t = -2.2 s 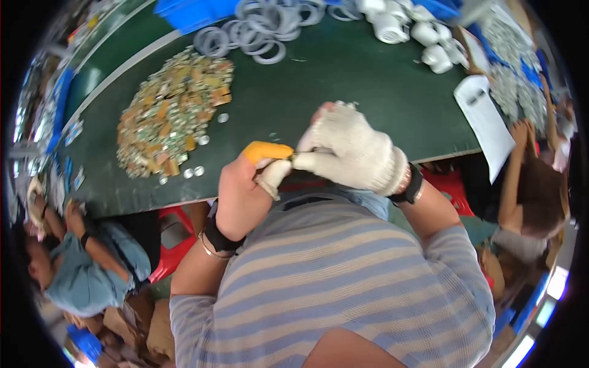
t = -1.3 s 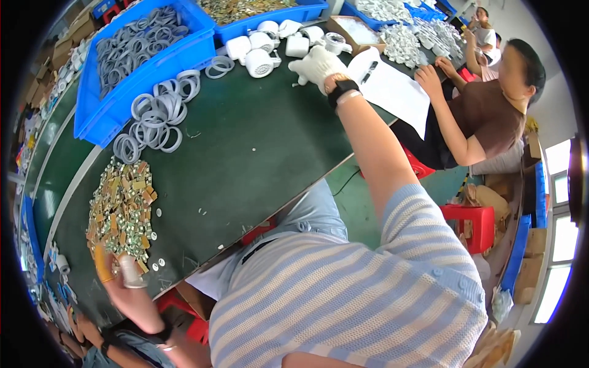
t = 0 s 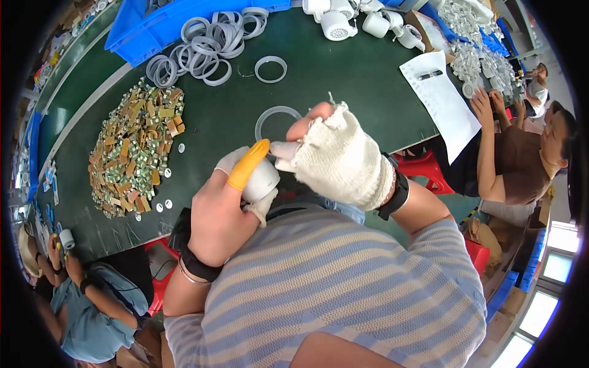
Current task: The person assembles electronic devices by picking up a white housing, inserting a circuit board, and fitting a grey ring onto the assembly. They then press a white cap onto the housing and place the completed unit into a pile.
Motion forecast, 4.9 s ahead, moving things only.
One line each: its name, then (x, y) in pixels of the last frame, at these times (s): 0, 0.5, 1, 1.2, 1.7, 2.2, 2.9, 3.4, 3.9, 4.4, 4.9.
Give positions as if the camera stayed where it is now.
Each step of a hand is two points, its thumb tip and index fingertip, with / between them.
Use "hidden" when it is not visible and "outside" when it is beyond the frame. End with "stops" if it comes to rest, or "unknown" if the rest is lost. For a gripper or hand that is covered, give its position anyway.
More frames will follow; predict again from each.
white plastic housing: (260, 179) (235, 157) (241, 163) (241, 165) (263, 180) (308, 128) (298, 145) (292, 193) (297, 185) (295, 182) (285, 186)
grey plastic ring: (279, 128) (273, 166) (253, 178) (254, 177) (272, 174) (310, 118) (283, 140) hidden hidden hidden hidden
small green circuit board: hidden hidden hidden hidden hidden hidden (191, 159) (255, 180) (262, 186) (262, 188) (260, 191)
left hand: (263, 196)/(255, 152) (198, 171)/(226, 137) (268, 199)/(225, 137) (268, 202)/(224, 138) (288, 213)/(265, 153) (165, 167)/(153, 170) (197, 169)/(190, 145) (243, 190)/(240, 168) (256, 197)/(253, 179) (260, 200)/(252, 182) (256, 201)/(251, 189)
right hand: (293, 165)/(285, 152) (301, 171)/(287, 155) (281, 173)/(265, 157) (281, 173)/(265, 157) (254, 196)/(247, 153) (293, 100)/(309, 93) (302, 150)/(301, 141) (274, 187)/(277, 181) (277, 187)/(284, 179) (281, 190)/(283, 185) (272, 194)/(278, 186)

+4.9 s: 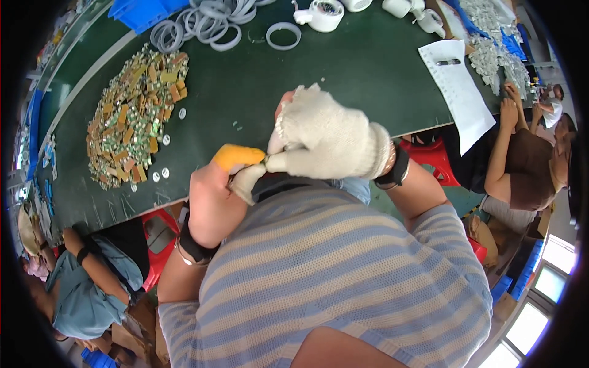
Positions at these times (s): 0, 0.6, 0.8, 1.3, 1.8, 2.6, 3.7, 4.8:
white plastic housing: (296, 149) (77, 159) (60, 209) stops
white plastic housing: (325, 14) (332, 10) (302, 72) (238, 136) (238, 139) (243, 124) (277, 157) (297, 142)
grey plastic ring: (283, 36) (283, 36) (283, 36) (278, 41) (278, 106) (262, 143) (279, 160) hidden
left hand: (260, 171)/(255, 158) (67, 165)/(60, 158) (118, 146)/(123, 125) (255, 154)/(221, 100) (243, 151)/(229, 109) (272, 172)/(227, 102) (293, 184)/(279, 128) (220, 122)/(230, 105)
right hand: (278, 164)/(284, 156) (319, 23)/(334, 0) (299, 101)/(287, 55) (294, 57)/(295, 46) (305, 134)/(291, 116) (291, 143)/(276, 123) (243, 148)/(260, 120) (293, 123)/(295, 120)

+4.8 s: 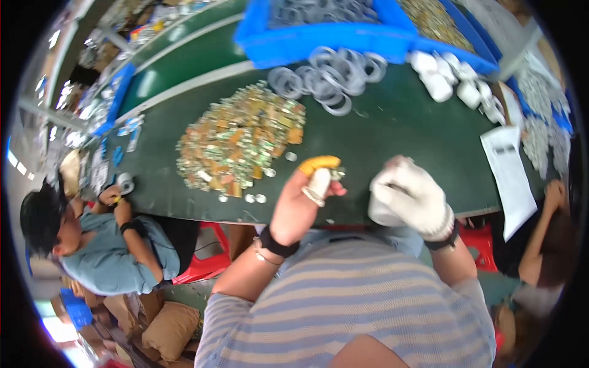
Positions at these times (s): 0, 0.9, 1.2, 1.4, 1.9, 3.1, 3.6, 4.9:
white plastic housing: (385, 207) (379, 200) (380, 201) (380, 202) (384, 202) (378, 202) (359, 193) (158, 186)
white plastic housing: (492, 109) (492, 109) (492, 109) (492, 109) (492, 109) (492, 109) (492, 109) (372, 124)
small green circuit board: (337, 174) (355, 198) (342, 188) (354, 198) (358, 205) (358, 207) (347, 203) hidden
left hand: (323, 174)/(333, 163) (349, 203)/(349, 192) (339, 194)/(341, 174) (346, 202)/(349, 186) (350, 213)/(356, 194) (350, 212)/(350, 200) (331, 207)/(333, 195) (331, 201)/(315, 156)
right hand: (381, 192)/(382, 189) (368, 202)/(371, 200) (370, 201)/(372, 195) (372, 202)/(374, 196) (374, 206)/(376, 201) (370, 211)/(374, 204) (364, 205)/(369, 192) (373, 131)/(374, 139)

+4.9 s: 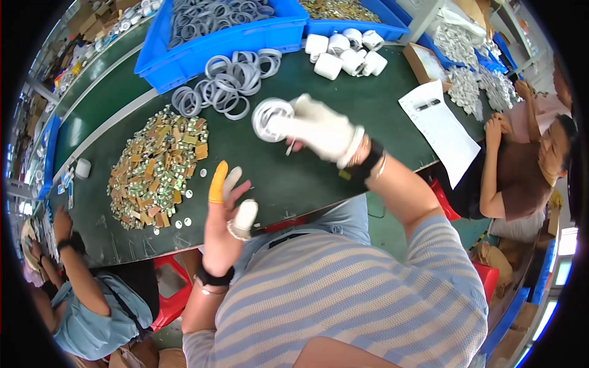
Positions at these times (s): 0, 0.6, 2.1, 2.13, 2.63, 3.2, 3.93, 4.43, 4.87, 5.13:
white plastic housing: (273, 120) (205, 203) (258, 219) (259, 219) (243, 185) (245, 187) (251, 198) (277, 206) (311, 153) (314, 149)
grey plastic ring: (236, 107) (243, 112) (280, 202) (278, 202) (262, 199) (258, 201) (257, 204) (281, 203) (312, 147) (314, 143)
left hand: (251, 206)/(225, 166) (195, 213)/(201, 189) (271, 233)/(265, 199) (269, 232)/(264, 198) (221, 208)/(240, 177) (270, 221)/(231, 173) (273, 224)/(236, 174) (294, 237)/(274, 193) (166, 220)/(158, 222) (185, 219)/(176, 203)
right hand: (273, 126)/(281, 133) (244, 100)/(243, 90) (290, 195)/(279, 187) (291, 196)/(280, 187) (284, 195)/(270, 190) (280, 198)/(270, 189) (280, 195)/(269, 180) (261, 216)/(260, 190) (309, 136)/(307, 127) (308, 180)/(310, 172)

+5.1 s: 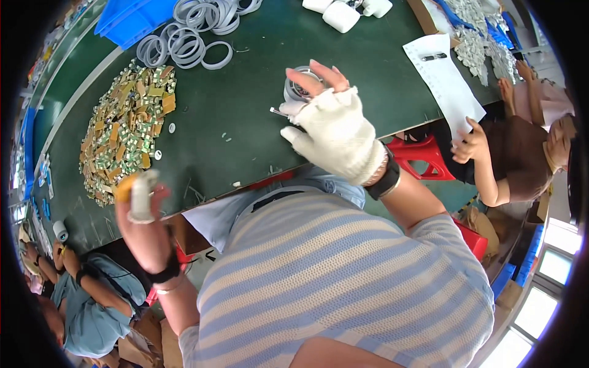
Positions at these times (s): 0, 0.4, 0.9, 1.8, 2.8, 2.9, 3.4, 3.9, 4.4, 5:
white plastic housing: (302, 89) (304, 168) (285, 165) hidden (313, 187) (315, 190) (305, 189) (319, 190) (303, 173) (280, 149)
small green circuit board: (150, 177) (239, 143) (249, 152) hidden hidden hidden hidden hidden (243, 163) (251, 159)
left hand: (154, 188)/(143, 170) (229, 155)/(230, 128) (240, 165)/(234, 145) (245, 174)/(243, 160) (233, 166)/(233, 145) (234, 168)/(234, 147) (232, 166)/(230, 146) (233, 171)/(235, 151) (234, 170)/(232, 154) (246, 172)/(242, 152)
right hand: (295, 127)/(298, 117) (291, 138)/(290, 132) (268, 157)/(270, 148) (273, 159)/(275, 157) (256, 165)/(256, 152) (257, 168)/(256, 154) (255, 159)/(254, 147) (260, 170)/(260, 159) (265, 157)/(265, 156) (266, 159)/(269, 151)

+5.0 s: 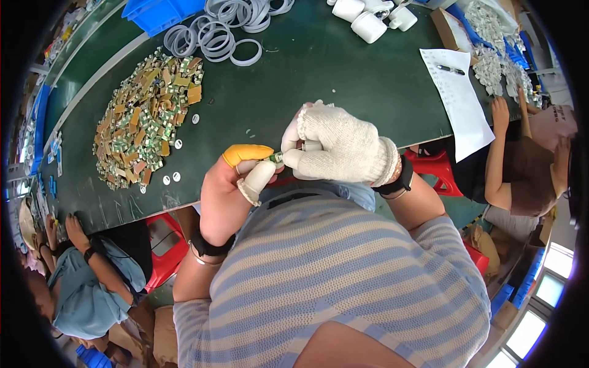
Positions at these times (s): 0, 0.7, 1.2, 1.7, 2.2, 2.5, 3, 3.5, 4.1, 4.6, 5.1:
white plastic housing: (310, 152) (302, 154) (139, 172) (73, 205) stops
white plastic housing: (368, 27) (368, 27) (368, 27) (368, 24) (270, 174) (234, 160) (255, 162) (250, 176) (245, 134) (248, 137) (258, 150)
grey plastic ring: (246, 52) (246, 52) (246, 52) (246, 52) (246, 52) (250, 58) (284, 103) (267, 140) (259, 159) (260, 159) (266, 156)
small green circuit board: (275, 158) (272, 169) (115, 167) hidden hidden hidden hidden hidden hidden hidden hidden
left hand: (269, 170)/(266, 150) (267, 178)/(263, 167) (107, 187)/(101, 171) (259, 195)/(255, 160) (233, 168)/(245, 128) (205, 163)/(226, 141) (239, 168)/(240, 129) (253, 184)/(244, 142) (273, 188)/(226, 117) (276, 186)/(224, 117) (280, 185)/(239, 121)
right hand: (291, 160)/(294, 152) (287, 170)/(288, 162) (287, 157)/(274, 121) (353, 36)/(369, 20) (282, 188)/(256, 150) (253, 72)/(258, 62) (323, 87)/(286, 69) (295, 154)/(281, 130) (289, 158)/(272, 143) (288, 154)/(271, 136) (282, 153)/(271, 123)

